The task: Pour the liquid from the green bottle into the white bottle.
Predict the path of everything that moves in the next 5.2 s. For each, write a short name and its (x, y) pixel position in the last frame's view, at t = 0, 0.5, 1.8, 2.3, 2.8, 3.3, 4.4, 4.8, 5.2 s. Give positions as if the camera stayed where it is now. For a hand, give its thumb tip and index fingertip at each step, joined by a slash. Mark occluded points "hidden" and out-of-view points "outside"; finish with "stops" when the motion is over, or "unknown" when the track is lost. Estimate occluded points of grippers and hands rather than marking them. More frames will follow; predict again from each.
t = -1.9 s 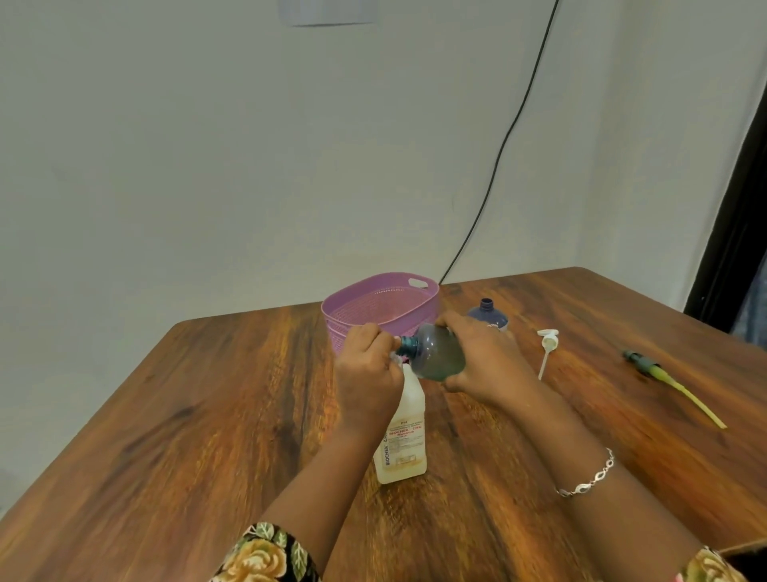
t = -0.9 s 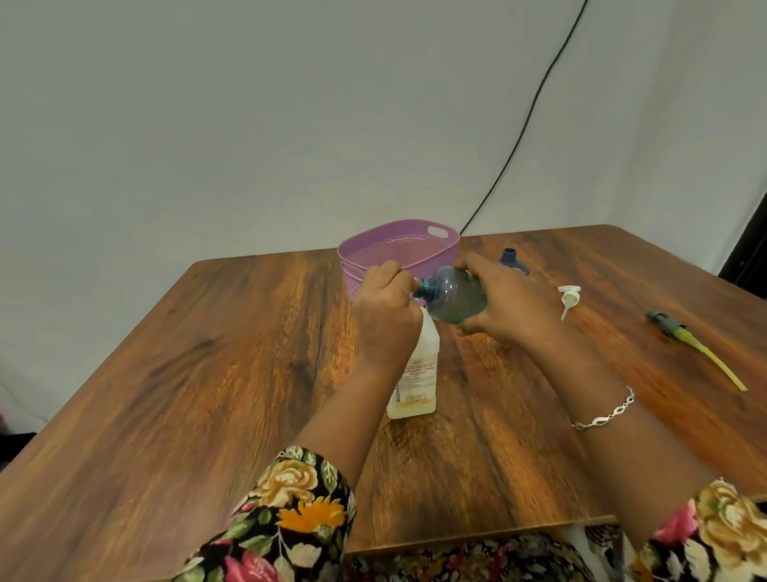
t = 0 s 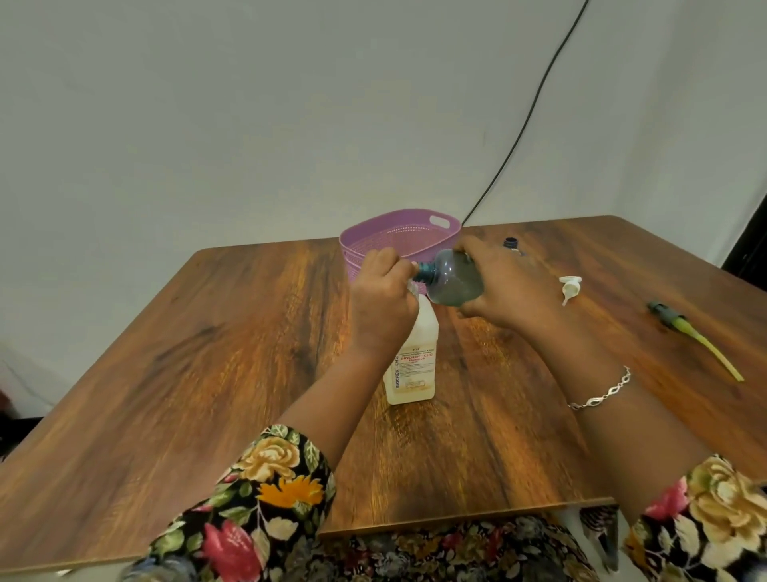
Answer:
left hand: (400, 271)/(409, 273) (402, 273)/(412, 275) (402, 260)/(412, 265) (401, 255)/(414, 264) (399, 255)/(413, 263) (377, 246)/(391, 242) (402, 267)/(394, 272) stops
right hand: (456, 305)/(453, 248) (454, 301)/(452, 248) (450, 298)/(457, 245) (450, 301)/(456, 244) (453, 297)/(458, 242) (445, 314)/(454, 253) (446, 318)/(452, 258) (449, 319)/(454, 260) (451, 314)/(454, 253)

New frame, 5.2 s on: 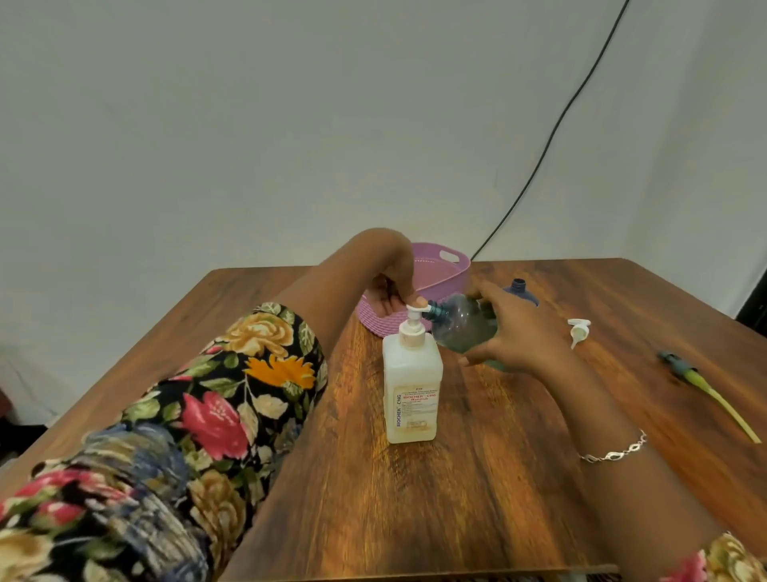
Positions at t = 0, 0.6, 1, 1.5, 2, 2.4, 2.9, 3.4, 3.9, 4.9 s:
green translucent bottle: (465, 326) (469, 337) (480, 363) (390, 367) (355, 375) (350, 375) (350, 377) (342, 373) (352, 365) (357, 361)
left hand: (411, 304)/(399, 305) (414, 274)/(396, 299) (442, 340)/(438, 332) (416, 395)/(386, 334) (387, 395)/(349, 342) (379, 394)/(343, 343) (383, 392)/(344, 346) (374, 391)/(336, 343) (376, 388)/(348, 342) (382, 381)/(355, 327)
right hand: (455, 357)/(461, 295) (444, 361)/(466, 307) (454, 372)/(476, 322) (413, 353)/(419, 318) (389, 339)/(422, 294) (398, 335)/(419, 295) (402, 330)/(408, 293) (393, 308)/(391, 316) (436, 291)/(406, 278) (416, 311)/(400, 309)

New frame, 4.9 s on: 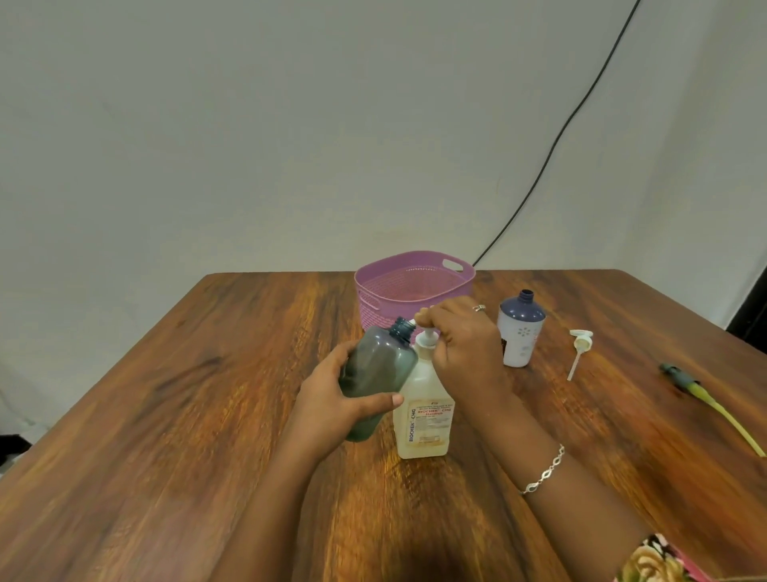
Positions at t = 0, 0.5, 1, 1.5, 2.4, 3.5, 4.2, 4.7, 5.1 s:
right hand: (437, 323)/(419, 320) (435, 326)/(421, 326) (444, 323)/(420, 321) (444, 318)/(420, 316) (442, 309)/(420, 309) (440, 311)/(422, 316) (445, 313)/(421, 316) (447, 299)/(421, 307) (443, 301)/(423, 311)

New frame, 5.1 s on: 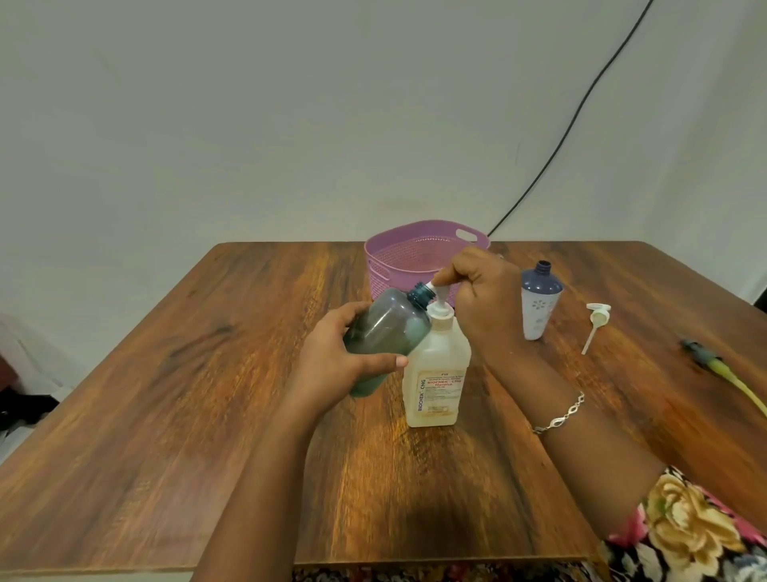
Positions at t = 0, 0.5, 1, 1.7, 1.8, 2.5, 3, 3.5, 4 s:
right hand: (456, 271)/(434, 281) (456, 276)/(435, 283) (455, 274)/(435, 283) (462, 271)/(436, 280) (460, 271)/(437, 282) (451, 286)/(437, 297) (456, 283)/(437, 287) (457, 269)/(436, 280) (455, 273)/(435, 282)

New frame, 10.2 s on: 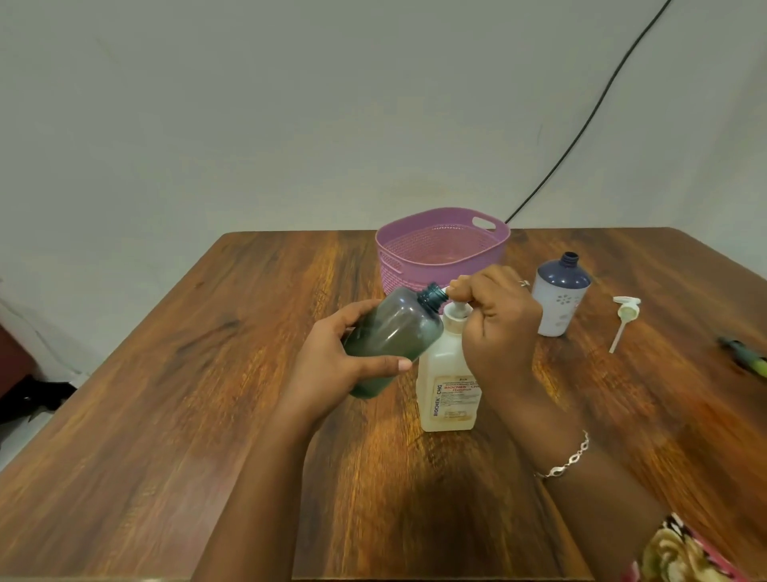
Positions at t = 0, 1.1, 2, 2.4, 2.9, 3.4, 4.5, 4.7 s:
right hand: (475, 286)/(451, 292) (479, 274)/(456, 284) (483, 270)/(456, 280) (482, 271)/(456, 282) (483, 272)/(456, 279) (480, 271)/(455, 280) (479, 291)/(455, 302) (481, 270)/(456, 281)

